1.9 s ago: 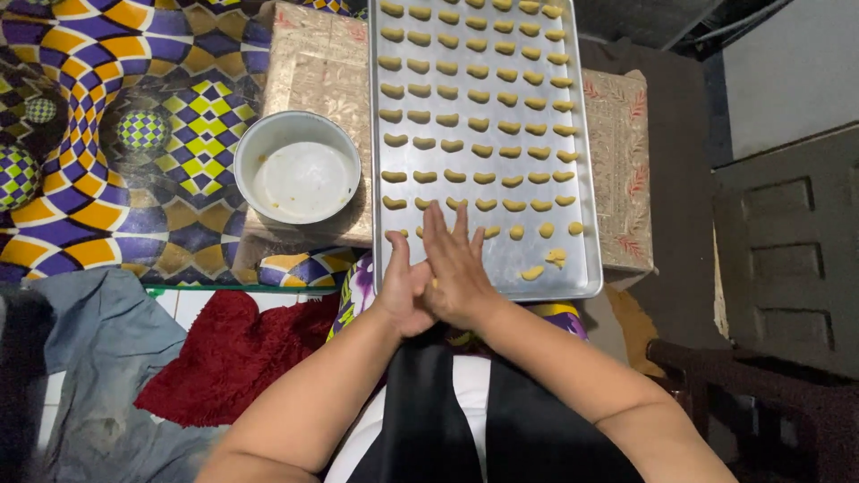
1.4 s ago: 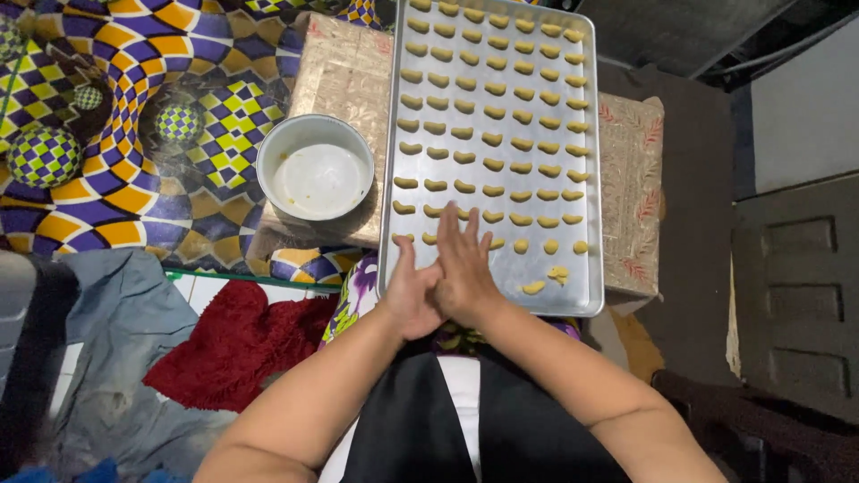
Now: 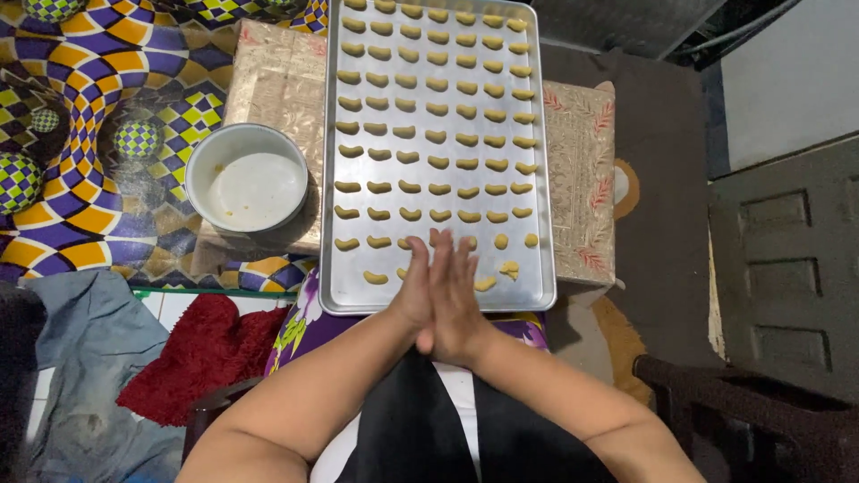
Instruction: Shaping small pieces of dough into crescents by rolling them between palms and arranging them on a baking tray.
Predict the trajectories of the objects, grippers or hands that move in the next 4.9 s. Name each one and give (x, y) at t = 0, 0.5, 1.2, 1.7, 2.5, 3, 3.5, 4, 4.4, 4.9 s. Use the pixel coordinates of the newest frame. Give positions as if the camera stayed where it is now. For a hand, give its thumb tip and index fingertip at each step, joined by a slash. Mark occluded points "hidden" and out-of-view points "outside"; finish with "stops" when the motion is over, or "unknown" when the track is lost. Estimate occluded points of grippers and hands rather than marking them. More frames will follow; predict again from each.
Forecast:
rolled yellow dough crescent: hidden (438, 298) (442, 289) (434, 291) (444, 267) stops
yellow dough crescent: (485, 284) (485, 284) (485, 284) (485, 284) (485, 284) (485, 284) (485, 284) (485, 284) (483, 277) (465, 262)
left hand: (400, 234)/(450, 222) (395, 237)/(448, 228) (381, 231)/(458, 244) (397, 231)/(417, 229) (375, 238)/(372, 245) (373, 247)/(369, 250) (395, 281)/(391, 259) (396, 276)/(397, 268) (393, 272)/(396, 264) (362, 273)/(366, 250)
right hand: (423, 348)/(449, 240) (424, 311)/(456, 232) (462, 289)/(472, 215) (433, 298)/(433, 286) (449, 273)/(447, 264) (439, 273)/(434, 262) (445, 274)/(443, 256) (482, 274)/(480, 263) (474, 288)/(472, 276) (460, 269)/(459, 262)

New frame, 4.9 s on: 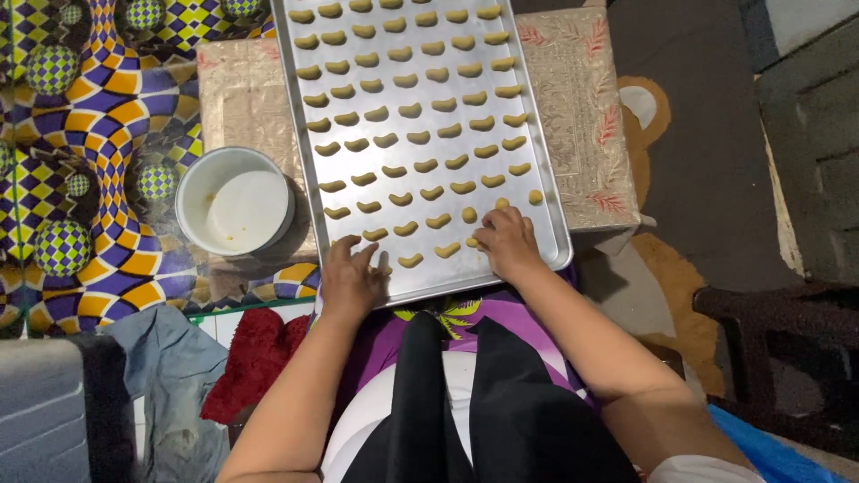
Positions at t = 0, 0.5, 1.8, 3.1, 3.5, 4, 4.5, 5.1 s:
lump of yellow dough: (522, 235) (522, 235) (506, 242) (435, 275) (434, 279) stops
left hand: (379, 273)/(377, 249) (382, 280)/(381, 263) (422, 249)/(417, 231) (417, 230)/(466, 235) (427, 241)/(468, 246) (421, 236)/(459, 237) (432, 237)/(457, 235) (434, 243)/(452, 234)
right hand: (479, 247)/(477, 240) (461, 260)/(456, 245) (509, 250)/(507, 232) (447, 278)/(438, 267) (437, 287)/(429, 284) (451, 284)/(441, 271) (457, 276)/(448, 264) (508, 259)/(509, 252)

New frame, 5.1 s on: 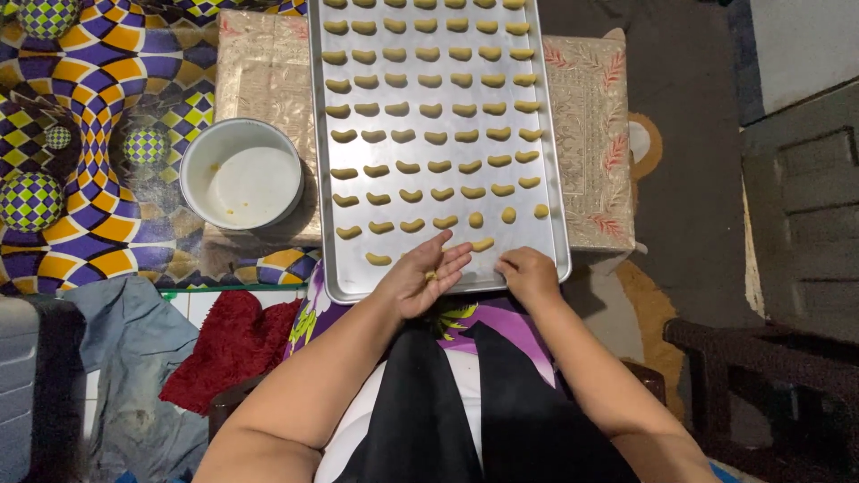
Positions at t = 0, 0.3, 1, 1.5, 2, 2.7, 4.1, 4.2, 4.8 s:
lump of yellow dough: (429, 275) (425, 268) (437, 276) (448, 282) (447, 280) (446, 277) hidden hidden hidden
left hand: (432, 238)/(448, 231) (384, 215)/(451, 227) (402, 223)/(450, 229) (395, 216)/(470, 226) (403, 232)/(468, 239) (387, 217)/(465, 228) (412, 271)/(440, 234) (397, 227)/(457, 235) (404, 225)/(481, 248)
right hand: (498, 264)/(500, 257) (511, 234)/(510, 216) (416, 304)/(442, 226) (425, 293)/(450, 216) (423, 290)/(458, 204) (416, 284)/(450, 213) (408, 319)/(429, 231) (406, 336)/(416, 248) (430, 283)/(467, 206)

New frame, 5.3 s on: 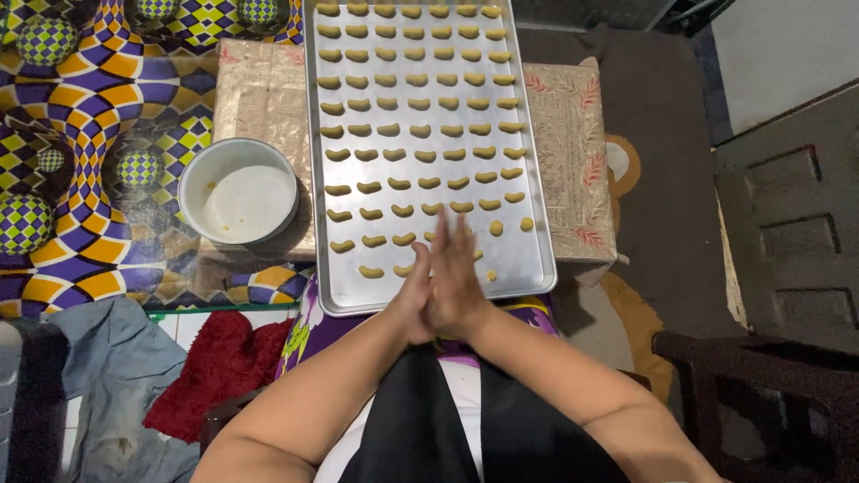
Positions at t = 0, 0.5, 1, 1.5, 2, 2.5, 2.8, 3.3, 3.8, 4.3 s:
left hand: (400, 242)/(466, 267) (393, 231)/(446, 240) (381, 237)/(452, 249) (380, 239)/(450, 248) (390, 241)/(458, 259) (410, 243)/(463, 236) (386, 242)/(460, 263) (398, 247)/(459, 263) (378, 312)/(410, 249) (373, 238)/(439, 248)
right hand: (409, 318)/(439, 223) (396, 335)/(411, 245) (399, 339)/(405, 258) (408, 330)/(409, 259) (413, 289)/(430, 224) (397, 315)/(411, 239) (410, 290)/(428, 226) (410, 287)/(425, 225) (401, 322)/(412, 247) (397, 337)/(408, 255)

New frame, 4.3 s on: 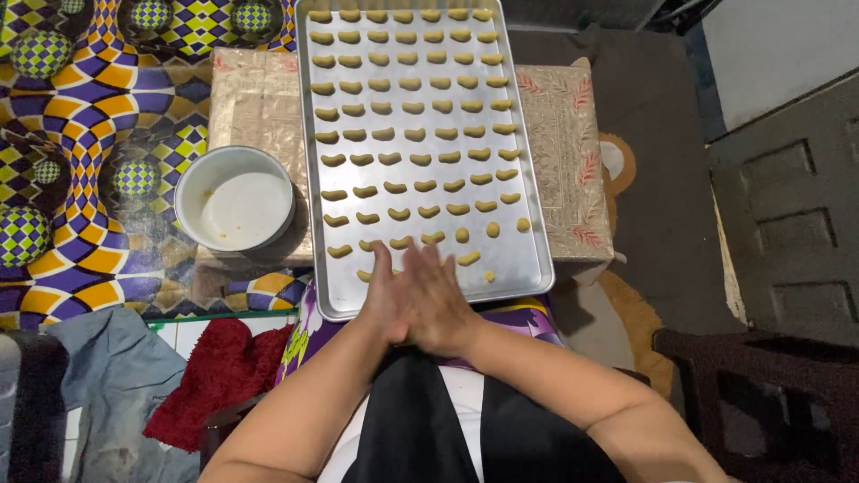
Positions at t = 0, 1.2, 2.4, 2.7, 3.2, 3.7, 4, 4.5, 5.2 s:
left hand: (368, 240)/(434, 249) (377, 246)/(439, 254) (373, 254)/(438, 254) (387, 277)/(439, 273) (370, 249)/(435, 246) (364, 250)/(434, 251) (383, 250)/(452, 265) (368, 241)/(437, 249) (364, 245)/(454, 256)
right hand: (393, 339)/(403, 257) (392, 336)/(394, 262) (400, 327)/(405, 256) (403, 298)/(417, 231) (390, 336)/(403, 253) (398, 345)/(402, 262) (400, 310)/(412, 242) (390, 352)/(399, 262) (417, 283)/(431, 214)

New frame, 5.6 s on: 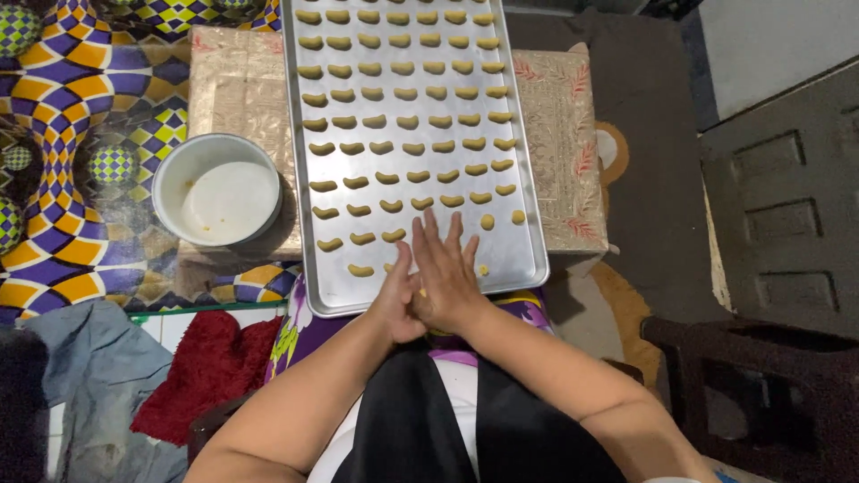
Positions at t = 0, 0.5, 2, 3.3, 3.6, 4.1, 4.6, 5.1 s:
left hand: (392, 238)/(453, 260) (372, 232)/(437, 242) (380, 239)/(450, 252) (371, 239)/(448, 249) (390, 238)/(447, 252) (407, 242)/(452, 256) (390, 234)/(443, 245) (396, 237)/(442, 247)
right hand: (402, 294)/(415, 222) (483, 277)/(482, 261) (400, 340)/(409, 247) (441, 256)/(435, 236) (420, 301)/(415, 282) (445, 285)/(441, 267) (490, 277)/(491, 271) (422, 292)/(416, 283)

